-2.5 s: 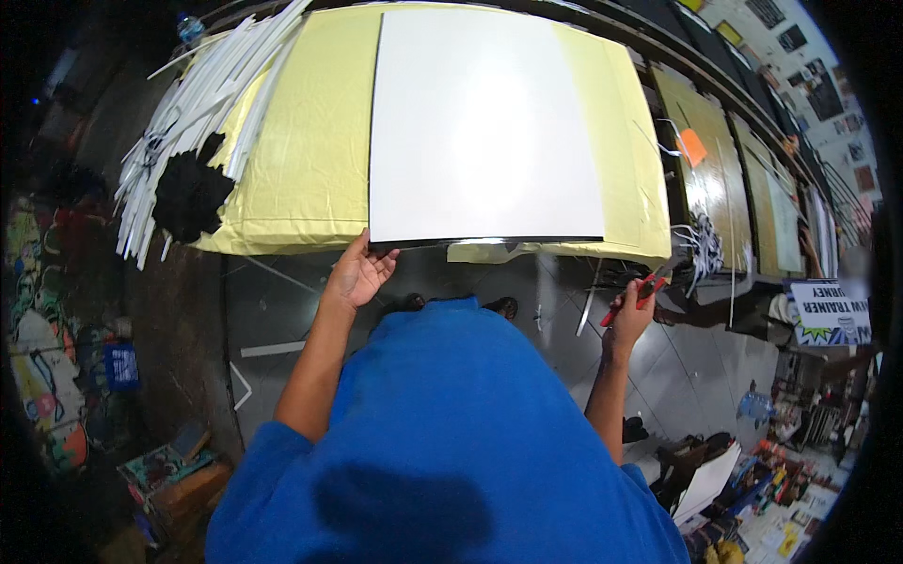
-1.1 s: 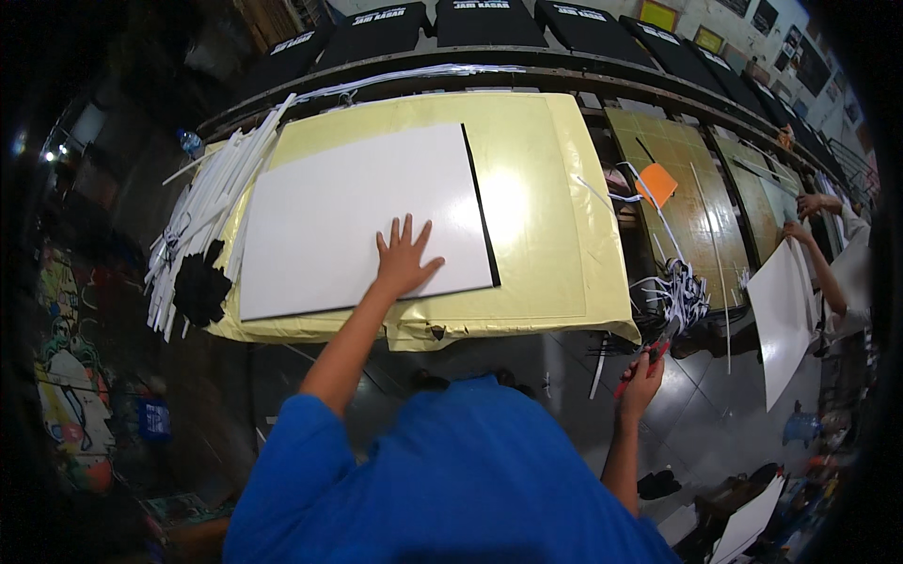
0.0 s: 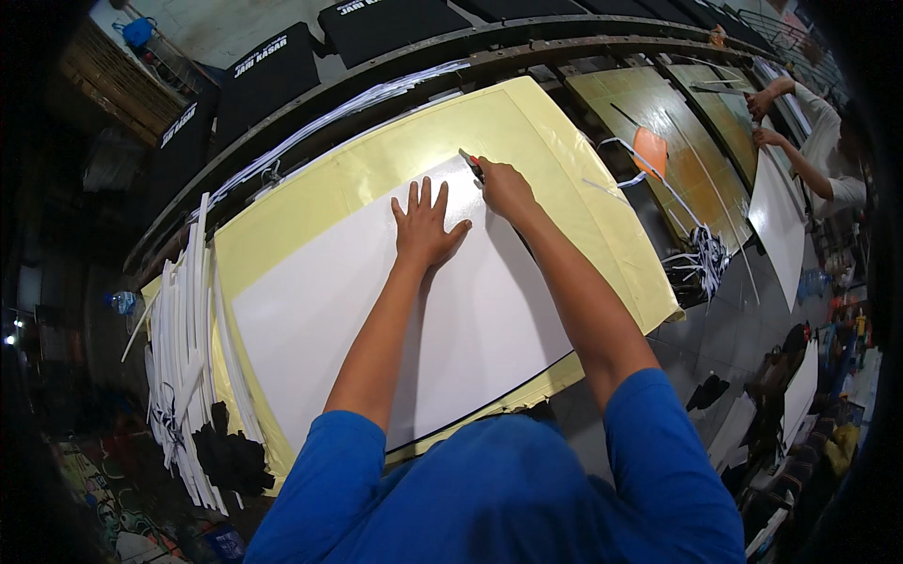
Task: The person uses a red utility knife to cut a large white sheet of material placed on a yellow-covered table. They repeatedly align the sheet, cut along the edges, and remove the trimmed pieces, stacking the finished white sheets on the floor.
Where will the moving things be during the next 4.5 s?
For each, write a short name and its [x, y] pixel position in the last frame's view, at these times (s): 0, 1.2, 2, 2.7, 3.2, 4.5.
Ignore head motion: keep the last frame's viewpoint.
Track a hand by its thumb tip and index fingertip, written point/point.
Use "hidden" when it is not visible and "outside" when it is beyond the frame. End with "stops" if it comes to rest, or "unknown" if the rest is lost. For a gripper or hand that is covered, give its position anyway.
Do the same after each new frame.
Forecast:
red utility knife: [474, 165] [613, 381] [639, 269] [806, 424] [736, 295] [702, 345]
white-backed "General Information" sign board: [402, 303] [426, 310] [416, 319] [406, 329] [416, 327] [433, 321]
short black edge strip: [523, 243] [523, 243] [550, 210] hidden hidden hidden
long thin black edge strip: [487, 405] [487, 405] [487, 405] [487, 405] [487, 405] [502, 376]
right hand: [488, 179]/[483, 170] [621, 418]/[625, 379] [634, 284]/[640, 261] [797, 421]/[808, 404] [724, 309]/[731, 289] [708, 336]/[706, 327]

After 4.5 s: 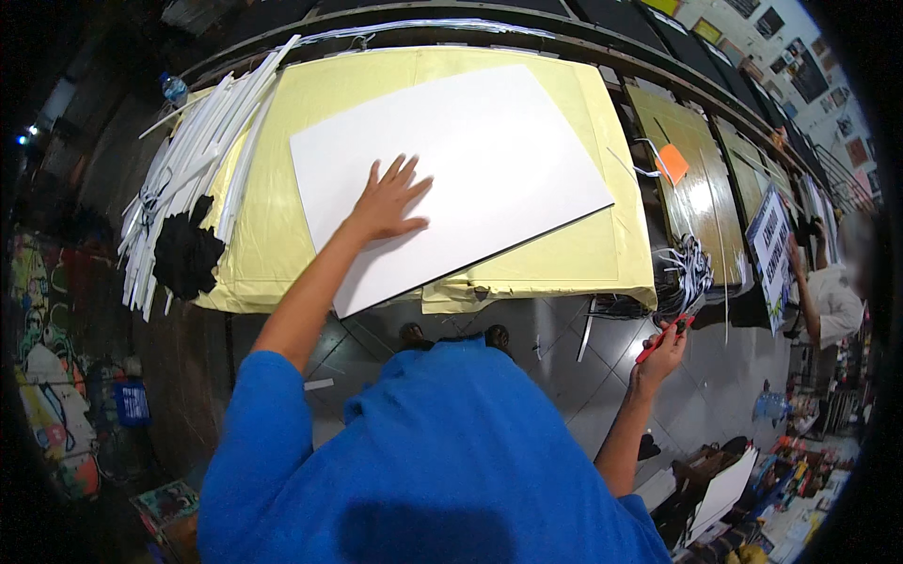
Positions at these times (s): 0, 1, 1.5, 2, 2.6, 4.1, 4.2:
red utility knife: [666, 336] [629, 257] [551, 86] [537, 82] [540, 81] [634, 308] [632, 295]
white-backed "General Information" sign board: [444, 180] [445, 179] [490, 163] [487, 158] [490, 161] [488, 179] [488, 177]
long thin black edge strip: [480, 261] [545, 182] [574, 177] stops
left hand: [422, 221]/[428, 177] [501, 220]/[493, 174] [532, 216]/[517, 171] [531, 219]/[516, 174] [530, 217]/[516, 171] [524, 180]/[507, 139] [525, 179]/[508, 139]
right hand: [674, 327]/[674, 320] [615, 272]/[635, 248] [559, 103]/[556, 86] [543, 92]/[542, 87] [546, 92]/[544, 93] [616, 321]/[632, 308] [613, 308]/[628, 296]

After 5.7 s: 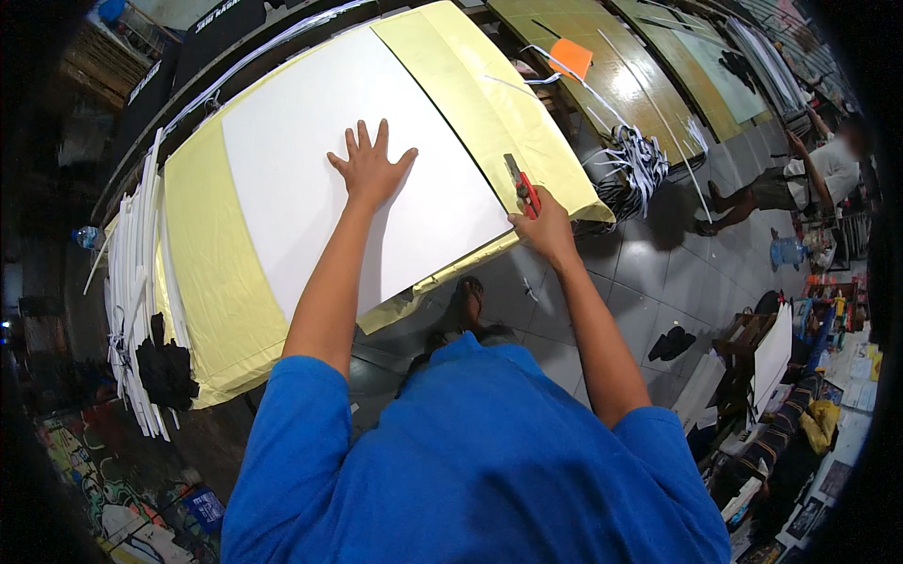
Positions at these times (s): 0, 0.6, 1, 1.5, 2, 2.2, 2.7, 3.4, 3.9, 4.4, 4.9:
red utility knife: [525, 189] [531, 164] [516, 174] [504, 173] [504, 160] [496, 163] [402, 53] [375, 42] [416, 109] [483, 229] [532, 182]
white-backed "General Information" sign board: hidden [363, 168] [364, 166] [367, 163] [350, 172] [344, 175] [331, 161] [327, 155] [343, 165] [344, 178] [337, 157]
long thin black edge strip: [451, 127] [451, 127] [451, 127] [451, 122] [438, 123] [435, 119] [393, 68] stops
right hand: [513, 218]/[526, 194] [522, 191]/[532, 172] [503, 202]/[519, 183] [500, 204]/[512, 183] [507, 190]/[513, 170] [504, 183]/[506, 160] [417, 71]/[411, 54] [383, 50]/[384, 45] [432, 128]/[424, 106] [504, 257]/[497, 218] [524, 201]/[533, 179]

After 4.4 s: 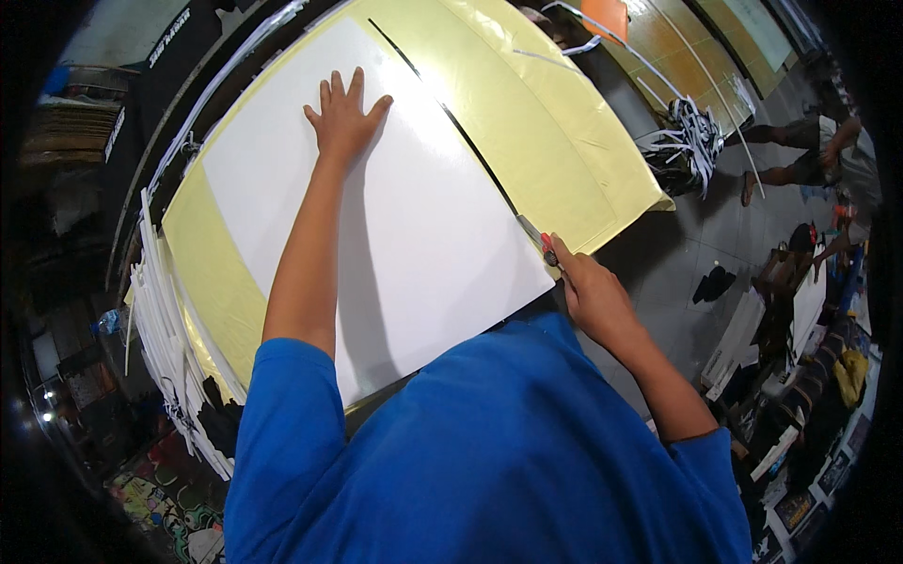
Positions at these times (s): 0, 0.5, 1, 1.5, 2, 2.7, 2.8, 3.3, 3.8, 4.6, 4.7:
red utility knife: [545, 245] [594, 185] [672, 194] [746, 286] [686, 351] [668, 301] [667, 293] [644, 374] [638, 412] [652, 429] [660, 429]
white-backed "General Information" sign board: [370, 204] [359, 198] [359, 198] [359, 198] [359, 198] [367, 216] [357, 221] [275, 234] [630, 52] [690, 18] [682, 25]
long thin black edge strip: [466, 137] [466, 137] [552, 125] [839, 231] hidden hidden hidden hidden hidden hidden hidden
left hand: [388, 101]/[356, 70] [495, 169]/[481, 146] [539, 147]/[543, 144] [770, 195]/[765, 191] [671, 122]/[659, 98] [455, 339]/[412, 276] [443, 346]/[414, 285] [298, 418]/[275, 390] [541, 272]/[544, 231] [686, 41]/[685, 35] [675, 13]/[667, 7]
right hand: [571, 276]/[559, 232] [589, 211]/[592, 178] [663, 206]/[670, 182] [746, 282]/[750, 276] [688, 345]/[692, 342] [658, 302]/[665, 294] [657, 297]/[663, 289] [629, 371]/[636, 365] [633, 406]/[640, 402] [652, 419]/[655, 419] [659, 412]/[659, 412]

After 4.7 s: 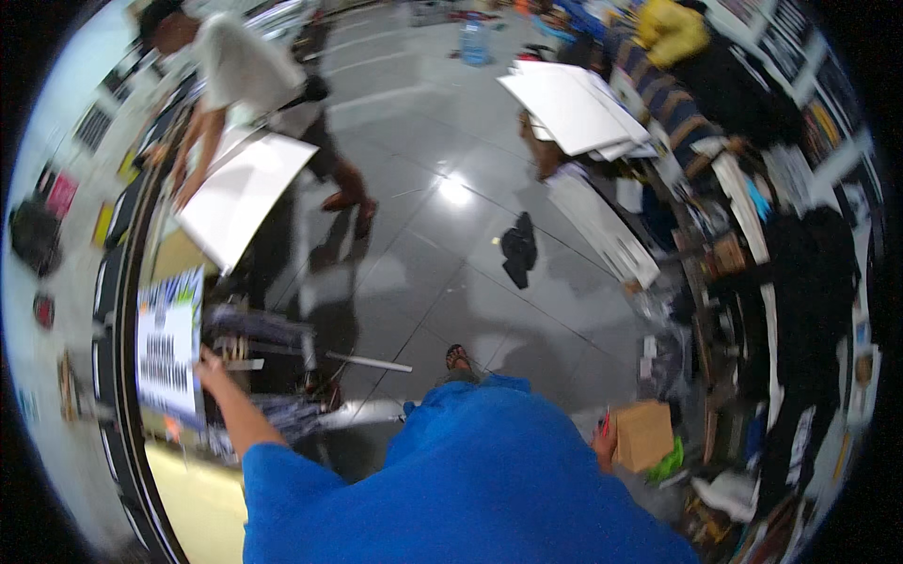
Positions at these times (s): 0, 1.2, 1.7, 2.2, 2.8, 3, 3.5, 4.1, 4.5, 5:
red utility knife: [604, 426] [662, 346] [656, 319] [632, 272] [518, 315] [482, 338] [329, 401] [253, 504] [236, 535] [245, 544]
white board with black border: [569, 106] [580, 115] [586, 89] [504, 155] outside outside outside outside outside hidden
left hand: [162, 351]/[165, 341] [546, 167]/[542, 174] [532, 124]/[530, 122] [419, 407]/[406, 403] outside outside outside outside outside unknown
right hand: [579, 425]/[584, 420] [658, 347]/[658, 350] [654, 316]/[653, 318] [627, 276]/[628, 277] [527, 322]/[522, 319] [492, 345]/[486, 343] [344, 406]/[334, 402] [267, 509]/[257, 502] [242, 532]/[235, 533] [244, 545]/[239, 533]

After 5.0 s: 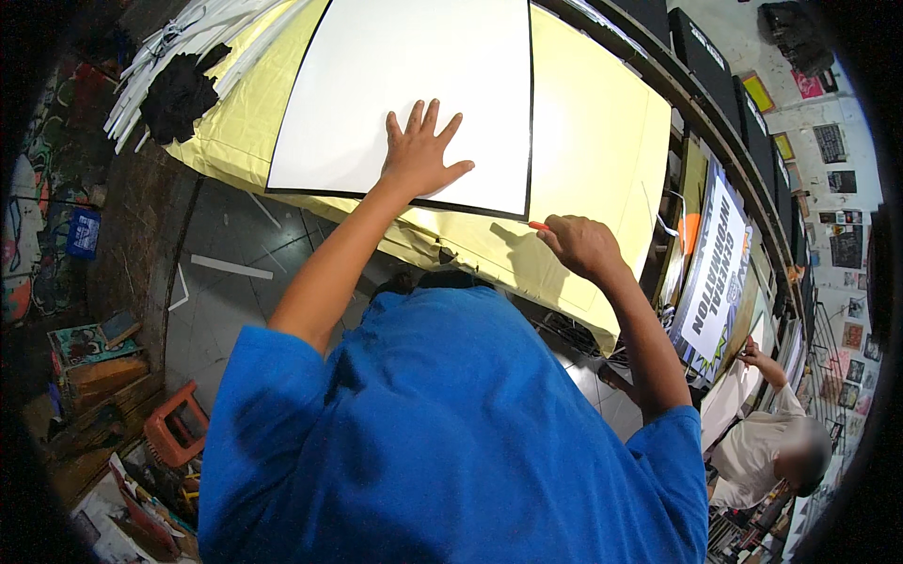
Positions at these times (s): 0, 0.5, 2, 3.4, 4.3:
red utility knife: [536, 226] [530, 217] [585, 305] [614, 263] [578, 107]
white board with black border: hidden hidden [411, 83] [437, 121] [434, 123]
right hand: [542, 235]/[556, 235] [537, 221]/[552, 225] [596, 308]/[570, 313] [604, 282]/[617, 260] [579, 120]/[587, 101]

